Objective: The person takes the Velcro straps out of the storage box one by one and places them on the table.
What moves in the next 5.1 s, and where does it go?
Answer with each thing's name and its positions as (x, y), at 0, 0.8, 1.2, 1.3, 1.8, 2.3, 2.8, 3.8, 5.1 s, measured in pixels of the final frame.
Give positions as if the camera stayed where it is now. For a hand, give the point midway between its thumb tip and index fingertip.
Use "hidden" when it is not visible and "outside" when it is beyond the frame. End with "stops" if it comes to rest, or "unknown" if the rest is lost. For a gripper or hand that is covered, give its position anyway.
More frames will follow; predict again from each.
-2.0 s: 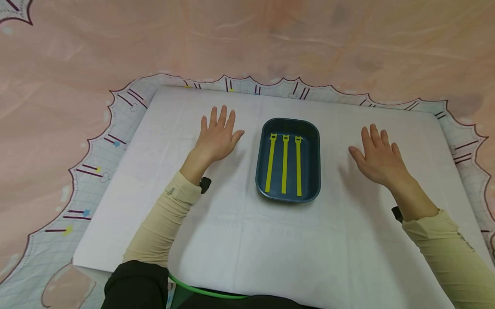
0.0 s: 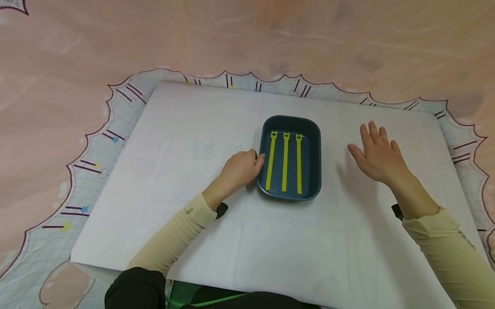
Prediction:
left hand: (253, 162) (253, 173) (252, 173) (253, 173) stops

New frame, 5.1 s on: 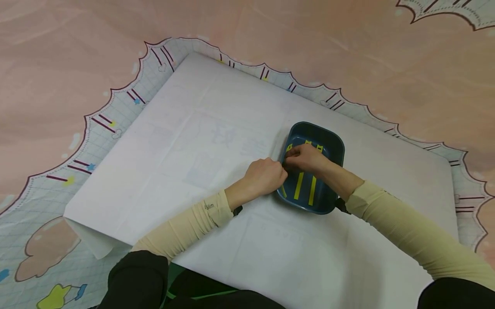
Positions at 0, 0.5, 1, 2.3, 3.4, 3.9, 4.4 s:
yellow Velcro strap: (282, 168) (281, 170) (282, 169) (294, 164) (317, 144) (371, 130) (390, 137)
right hand: (279, 161) (277, 162) (279, 162) (295, 155) (320, 136) (364, 130) (381, 140)

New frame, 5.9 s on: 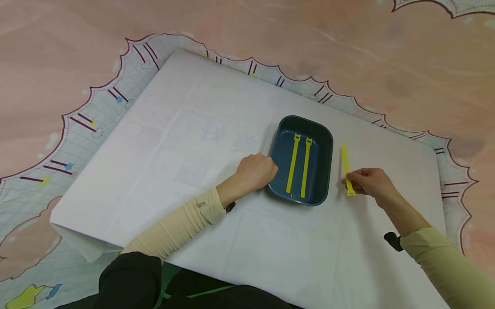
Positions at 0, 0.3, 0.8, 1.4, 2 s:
yellow Velcro strap: (347, 171) (342, 176) (340, 181) stops
right hand: (341, 175) (337, 183) (333, 188) (338, 177) unknown

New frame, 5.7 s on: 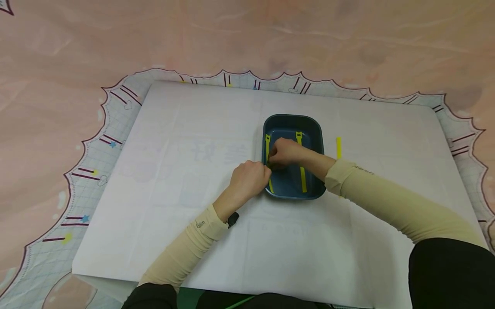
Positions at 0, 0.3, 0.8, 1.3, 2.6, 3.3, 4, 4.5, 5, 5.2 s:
yellow Velcro strap: (268, 163) (265, 163) (265, 163) (265, 165) (265, 164) (265, 164) (267, 161) (276, 151) (309, 128) (330, 119)
right hand: (264, 163) (262, 164) (261, 161) (261, 161) (261, 162) (261, 159) (263, 156) (272, 147) (302, 127) (323, 117)

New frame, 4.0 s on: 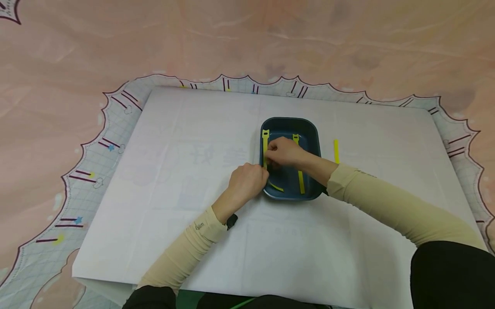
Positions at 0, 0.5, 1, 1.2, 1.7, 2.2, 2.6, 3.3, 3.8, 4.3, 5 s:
yellow Velcro strap: (265, 163) (274, 154) (303, 129) (323, 120) (362, 130) (370, 148) (357, 164) (356, 167) (367, 166) stops
right hand: (262, 158) (270, 149) (299, 130) (319, 119) (352, 127) (360, 151) (351, 174) (352, 178) (346, 160) (325, 144) (308, 144)

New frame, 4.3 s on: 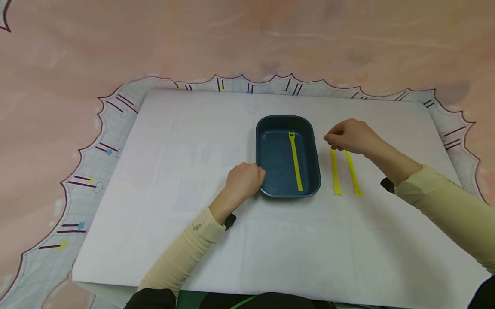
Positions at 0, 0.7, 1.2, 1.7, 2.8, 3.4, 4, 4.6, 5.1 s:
yellow Velcro strap: (296, 161) (296, 161) (296, 161) (296, 162) (277, 168) (277, 169) (280, 164) (281, 163) (292, 147)
right hand: (320, 141) (303, 141) (291, 150) (288, 154) (269, 162) (270, 165) (273, 165) (277, 164) (290, 148)

